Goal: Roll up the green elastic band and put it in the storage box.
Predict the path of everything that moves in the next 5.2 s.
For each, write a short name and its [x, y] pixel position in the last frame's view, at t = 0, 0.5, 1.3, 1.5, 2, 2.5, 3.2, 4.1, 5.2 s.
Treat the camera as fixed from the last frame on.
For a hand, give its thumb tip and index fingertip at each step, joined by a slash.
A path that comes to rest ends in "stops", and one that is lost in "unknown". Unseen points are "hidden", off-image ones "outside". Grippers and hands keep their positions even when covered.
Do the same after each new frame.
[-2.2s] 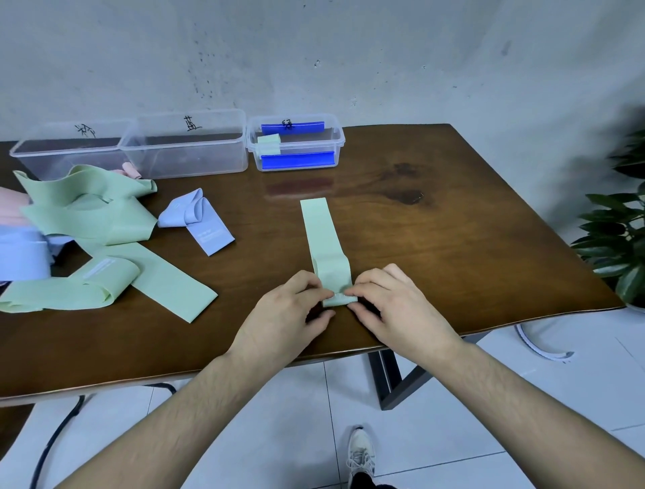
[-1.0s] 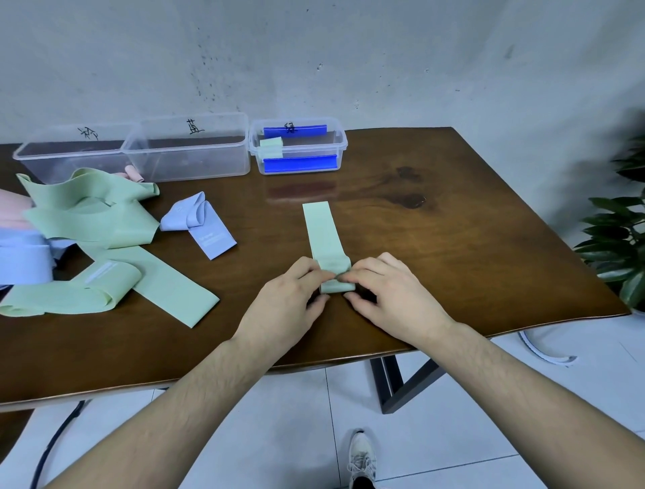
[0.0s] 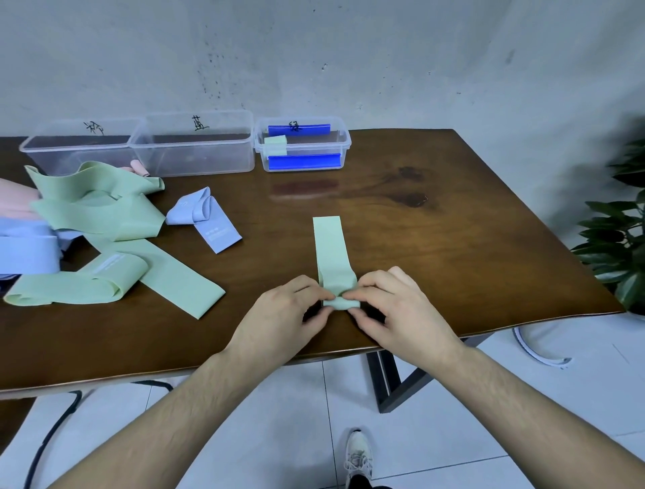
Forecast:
green elastic band: [334, 263] [332, 263] [332, 257] [331, 256] [331, 253] [331, 251] [335, 255] [329, 281] [329, 272]
left hand: [328, 310]/[330, 299] [328, 309]/[332, 299] [336, 283]/[339, 279] [336, 283]/[340, 280] [335, 282]/[335, 271] [331, 279]/[334, 262] [326, 282]/[330, 268] [329, 314]/[332, 296] [328, 291]/[328, 273]
right hand: [353, 309]/[345, 295] [350, 306]/[339, 289] [347, 286]/[343, 284] [346, 280]/[342, 281] [342, 286]/[336, 269] [343, 283]/[336, 262] [346, 282]/[338, 266] [344, 311]/[337, 292] [343, 295]/[332, 275]

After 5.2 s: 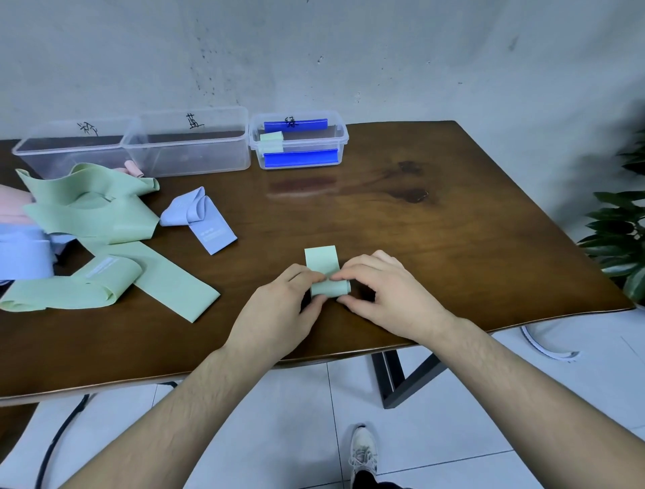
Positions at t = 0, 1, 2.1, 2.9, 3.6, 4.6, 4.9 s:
green elastic band: [326, 272] [326, 272] [333, 299] [332, 288] [327, 272] [315, 219] [315, 181]
left hand: [324, 292]/[324, 274] [318, 289]/[324, 268] [325, 316]/[328, 295] [319, 304]/[327, 278] [323, 279]/[323, 252] [310, 213]/[309, 208] [309, 174]/[312, 181]
right hand: [340, 296]/[328, 275] [338, 283]/[327, 263] [342, 308]/[334, 287] [336, 288]/[329, 272] [332, 278]/[324, 254] [302, 242]/[317, 210] [305, 202]/[307, 160]

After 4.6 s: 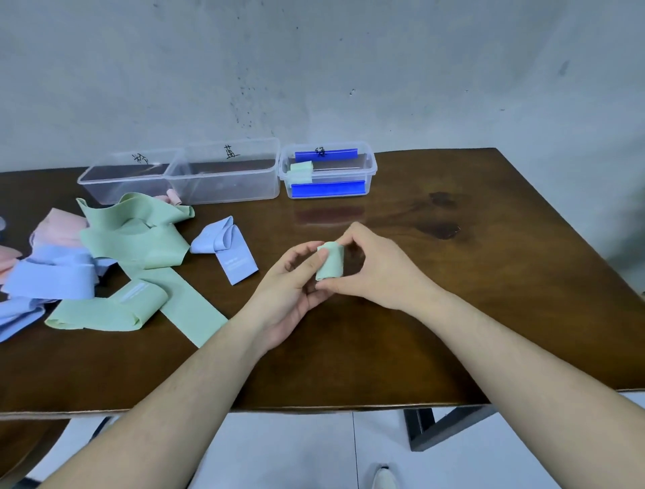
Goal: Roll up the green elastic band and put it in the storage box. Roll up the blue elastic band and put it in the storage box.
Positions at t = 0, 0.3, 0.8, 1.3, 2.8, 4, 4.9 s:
green elastic band: [331, 260] [330, 224] [319, 207] [301, 157] [302, 176] stops
left hand: [326, 253]/[328, 246] [328, 212]/[333, 217] [320, 192]/[326, 196] [276, 145]/[288, 154] [288, 172]/[290, 169] [286, 219]/[272, 231] [200, 244]/[203, 239]
right hand: [316, 283]/[334, 250] [323, 241]/[327, 198] [338, 208]/[329, 188] [310, 156]/[306, 148] [308, 186]/[310, 184] [274, 196]/[277, 204] [205, 216]/[232, 218]

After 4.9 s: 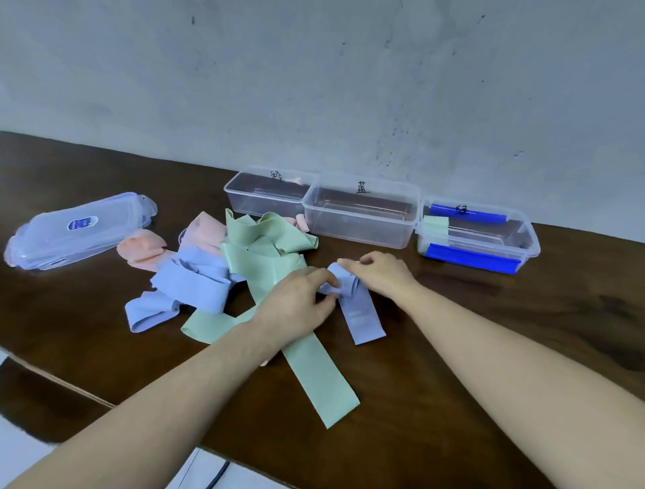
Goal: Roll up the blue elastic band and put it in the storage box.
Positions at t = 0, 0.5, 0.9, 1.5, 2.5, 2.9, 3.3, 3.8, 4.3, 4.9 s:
blue elastic band: [353, 297] [345, 290] [400, 295] outside [525, 418] [483, 373] [489, 380] [512, 400] [511, 405] [514, 441]
left hand: [334, 291]/[336, 285] [343, 278]/[339, 261] [412, 272]/[409, 281] outside/[633, 351] [518, 304]/[520, 296] [480, 285]/[477, 283] [474, 303]/[470, 292] outside/[495, 478] outside outside
right hand: [338, 258]/[357, 262] [357, 268]/[353, 265] [424, 261]/[422, 249] [641, 411]/[638, 428] [537, 408]/[530, 418] [492, 361]/[512, 377] [511, 384]/[509, 383] outside/[537, 479] outside/[513, 486] outside

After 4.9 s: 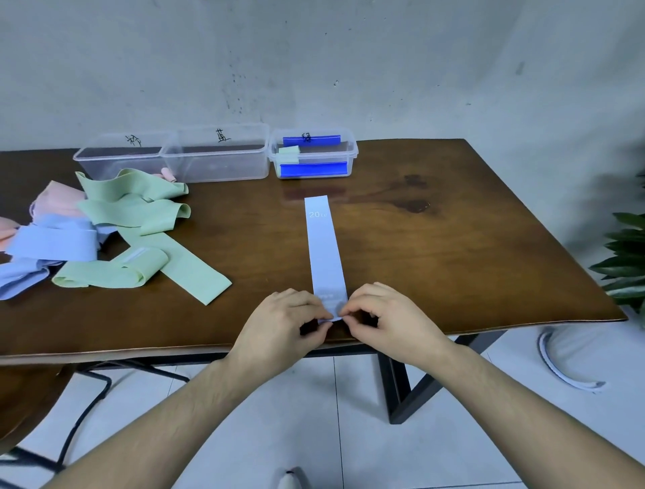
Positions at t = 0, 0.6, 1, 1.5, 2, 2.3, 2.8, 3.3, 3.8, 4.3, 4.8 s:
left hand: [329, 322]/[330, 318] [324, 317]/[328, 309] [324, 315]/[328, 308] [325, 317]/[328, 313] [323, 314]/[329, 309] [322, 308]/[326, 307] [323, 306]/[325, 305] [325, 306]/[326, 301] [323, 306]/[326, 302] [323, 306]/[325, 302] [323, 305]/[326, 295]
right hand: [346, 319]/[337, 317] [350, 315]/[336, 308] [346, 316]/[338, 310] [344, 318]/[337, 311] [341, 315]/[334, 308] [343, 310]/[338, 309] [340, 312]/[331, 297] [340, 305]/[333, 302] [343, 303]/[333, 295] [342, 306]/[336, 302] [340, 304]/[331, 293]

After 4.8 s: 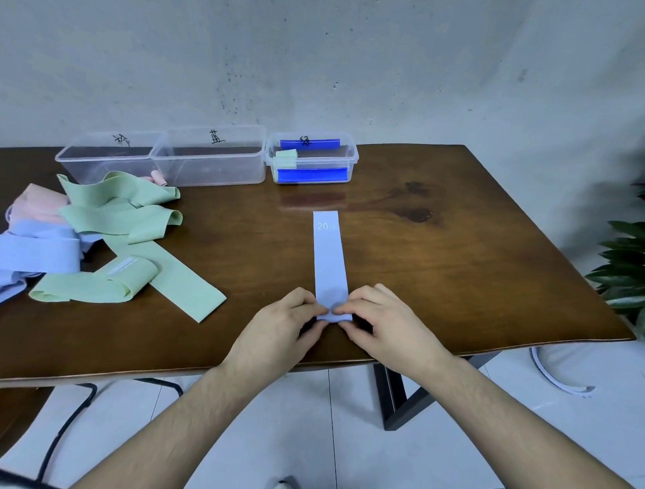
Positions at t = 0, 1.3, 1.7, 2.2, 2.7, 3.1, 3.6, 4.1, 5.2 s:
blue elastic band: [330, 265] [328, 260] [335, 276] [337, 278] [337, 275] [336, 272] [336, 270] [336, 266] [335, 274]
left hand: [325, 323]/[327, 312] [319, 309]/[325, 298] [322, 332]/[327, 321] [325, 330]/[329, 321] [325, 322]/[330, 313] [327, 323]/[332, 311] [327, 315]/[334, 303] [326, 302]/[333, 291] [327, 316]/[331, 303]
right hand: [342, 322]/[332, 310] [338, 306]/[330, 295] [345, 327]/[334, 314] [348, 330]/[340, 312] [347, 322]/[341, 306] [345, 319]/[341, 308] [344, 313]/[338, 301] [345, 306]/[337, 292] [349, 311]/[341, 297]

